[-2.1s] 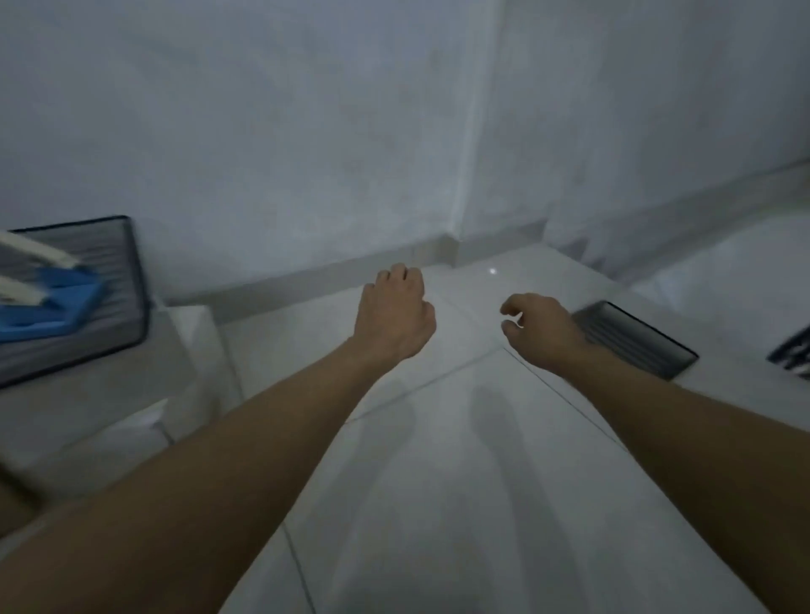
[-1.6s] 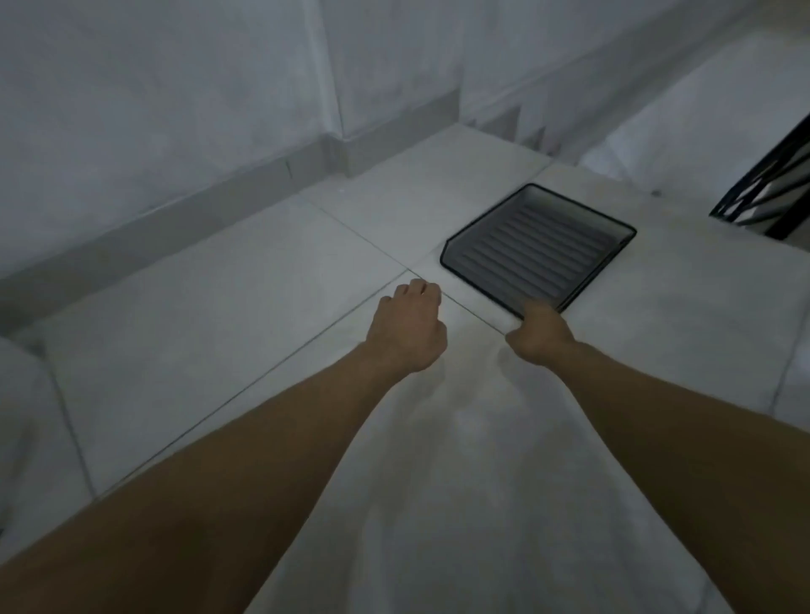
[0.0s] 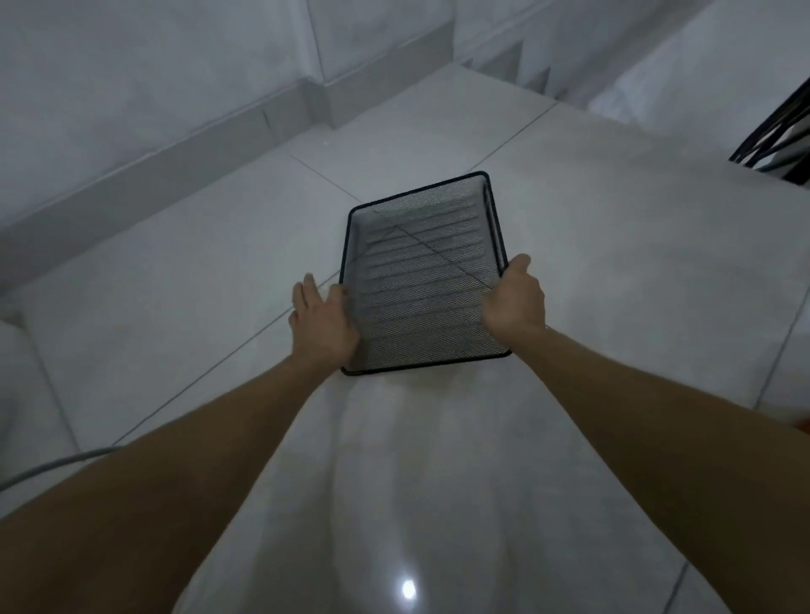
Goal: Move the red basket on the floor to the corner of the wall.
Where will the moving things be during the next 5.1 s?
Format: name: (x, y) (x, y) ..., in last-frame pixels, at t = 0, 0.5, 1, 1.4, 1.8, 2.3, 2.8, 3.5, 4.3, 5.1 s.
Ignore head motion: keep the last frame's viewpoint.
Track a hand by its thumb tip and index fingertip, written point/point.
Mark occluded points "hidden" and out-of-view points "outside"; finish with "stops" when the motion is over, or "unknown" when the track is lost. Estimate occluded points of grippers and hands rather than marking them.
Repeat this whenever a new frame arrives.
black mesh tray: (423, 279) (234, 173) outside hidden hidden hidden hidden outside stops
left hand: (343, 323)/(340, 290) (99, 198)/(95, 148) unknown
right hand: (500, 288)/(510, 274) (358, 191)/(364, 189) outside unknown

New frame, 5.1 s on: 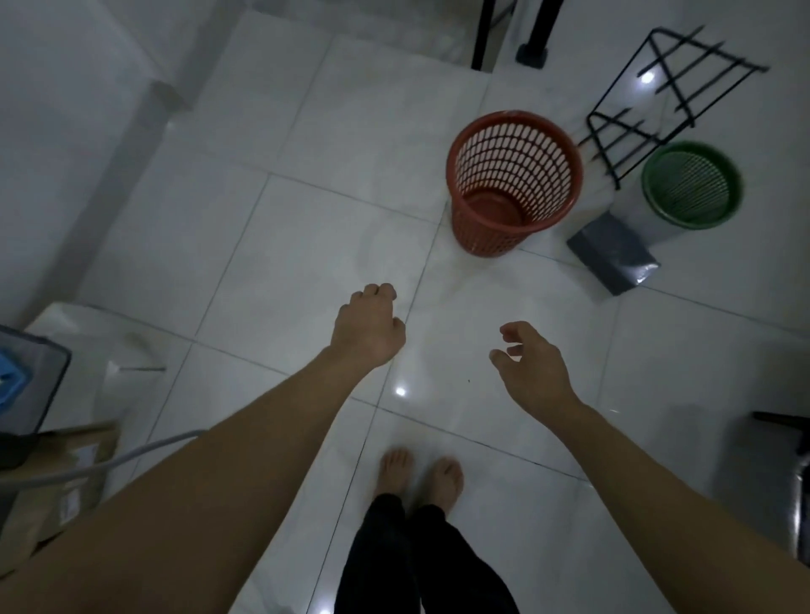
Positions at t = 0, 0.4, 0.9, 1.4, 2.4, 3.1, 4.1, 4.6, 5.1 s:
red plastic basket: (509, 181) (509, 181) (509, 181) (492, 220) (367, 212) (224, 257) (141, 270) (150, 273) (126, 282)
left hand: (394, 314)/(391, 291) (436, 251)/(432, 229) (464, 185)/(455, 157) (481, 165)/(454, 137) (305, 153)/(277, 118) (86, 246)/(29, 225) (3, 262)/outside (20, 259)/outside (72, 234)/(51, 222)
right hand: (494, 349)/(501, 329) (512, 284)/(526, 262) (529, 213)/(543, 192) (548, 169)/(570, 139) (415, 128)/(409, 84) (189, 162)/(153, 125) (66, 196)/(33, 175) (66, 208)/(40, 182) (112, 217)/(94, 190)

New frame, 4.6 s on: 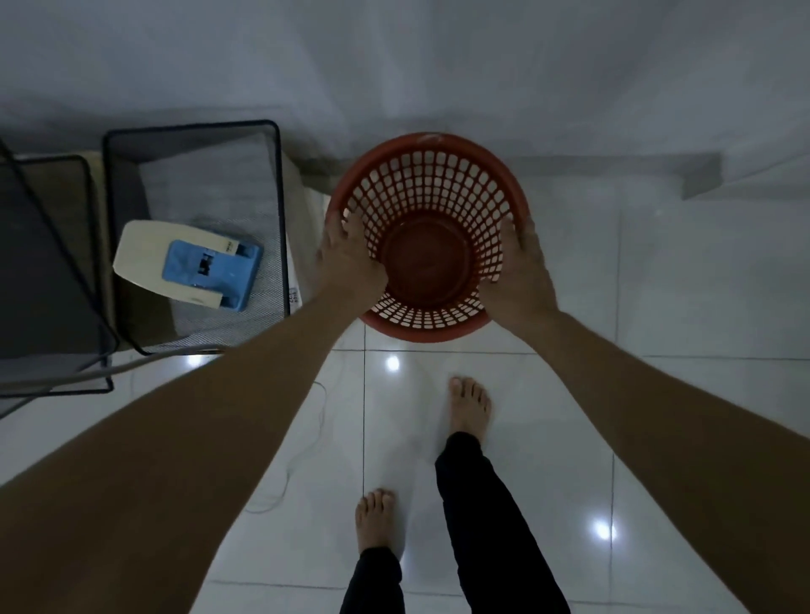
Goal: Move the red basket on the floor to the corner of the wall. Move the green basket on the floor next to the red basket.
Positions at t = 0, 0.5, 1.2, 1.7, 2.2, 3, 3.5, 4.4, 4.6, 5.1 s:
red plastic basket: (429, 241) (403, 212) stops
left hand: (382, 260)/(359, 208) (441, 421)/(451, 361) outside outside outside outside outside outside outside outside
right hand: (480, 277)/(510, 215) (490, 447)/(527, 388) outside outside outside outside outside outside outside outside

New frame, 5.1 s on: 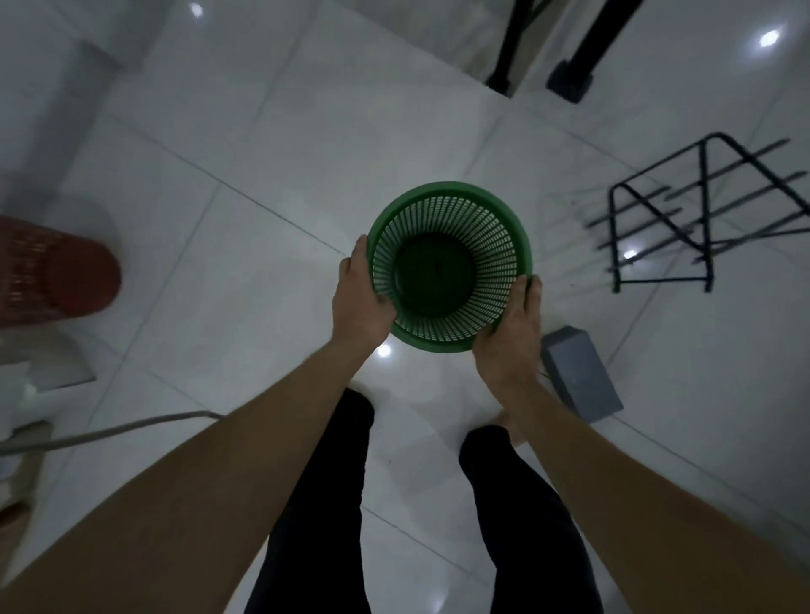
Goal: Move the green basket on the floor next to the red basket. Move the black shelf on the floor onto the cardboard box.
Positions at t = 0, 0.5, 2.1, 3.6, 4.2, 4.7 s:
green and white plastic basket: (447, 267) (239, 233) (79, 173) stops
left hand: (395, 292)/(376, 246) (154, 266)/(111, 231) (30, 195)/outside (265, 231)/(266, 208) (532, 240)/(530, 214) (736, 242)/(736, 210)
right hand: (492, 330)/(528, 275) (248, 265)/(253, 202) (59, 154)/(32, 121) (329, 265)/(343, 237) (588, 294)/(605, 267) (757, 314)/(784, 294)

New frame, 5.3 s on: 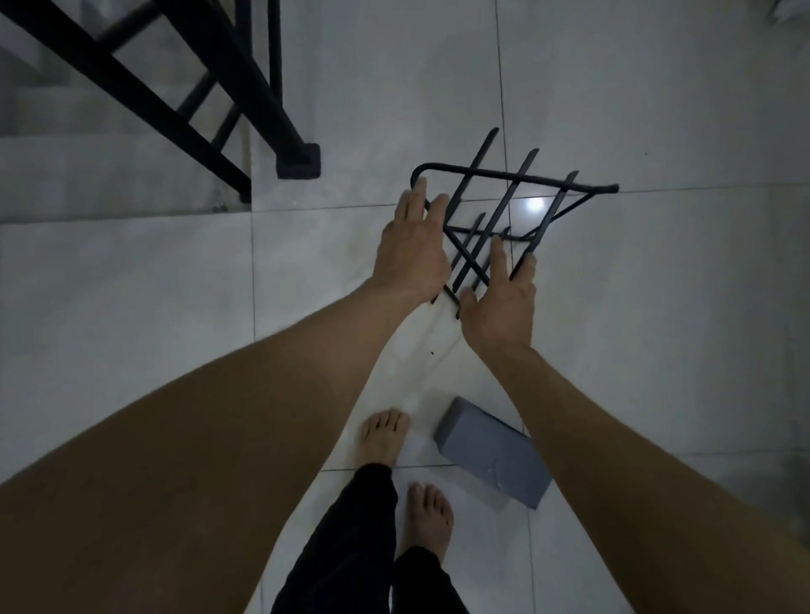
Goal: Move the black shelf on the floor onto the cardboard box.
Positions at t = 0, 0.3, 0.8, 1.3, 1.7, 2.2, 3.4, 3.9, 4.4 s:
black wire shelf rack: (500, 218) (494, 226) (431, 278) (253, 370) outside hidden hidden hidden hidden
left hand: (429, 252)/(439, 192) (420, 259)/(442, 226) (392, 284)/(386, 274) (83, 530)/(86, 496) unknown
right hand: (467, 286)/(501, 237) (490, 299)/(488, 286) (487, 314)/(485, 314) (204, 550)/(163, 461) outside unknown

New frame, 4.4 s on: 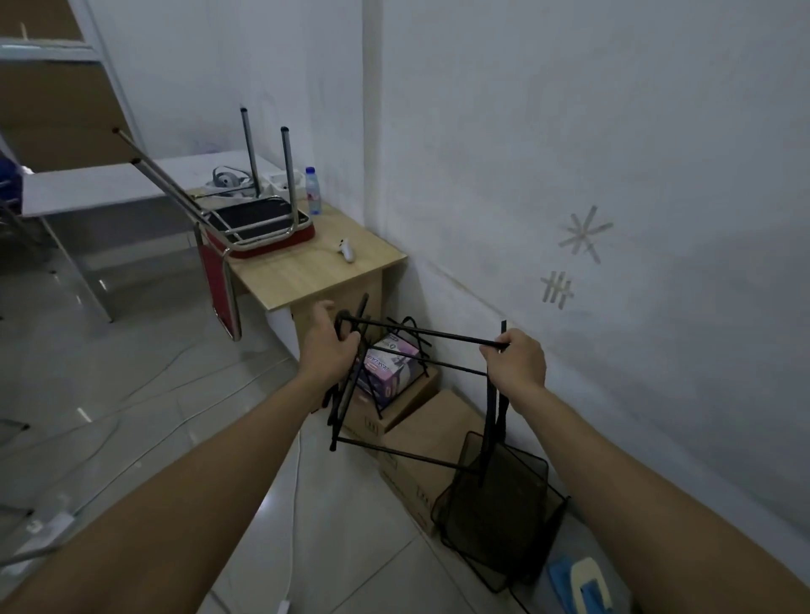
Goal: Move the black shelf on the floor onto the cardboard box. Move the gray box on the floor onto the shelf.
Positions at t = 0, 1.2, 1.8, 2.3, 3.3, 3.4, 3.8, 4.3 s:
black wire shelf rack: (418, 386) (440, 394) (447, 416) (441, 423) (448, 420) stops
left hand: (354, 333)/(340, 312) (411, 379)/(409, 387) (427, 407)/(419, 409) (428, 420)/(416, 412) (461, 430)/(458, 426) (476, 446)/(473, 439) (562, 575)/(562, 558) outside
right hand: (483, 342)/(492, 346) (472, 353)/(473, 351) (475, 372)/(474, 370) (472, 387)/(472, 374) (501, 450)/(510, 443) (510, 478)/(521, 470) outside outside

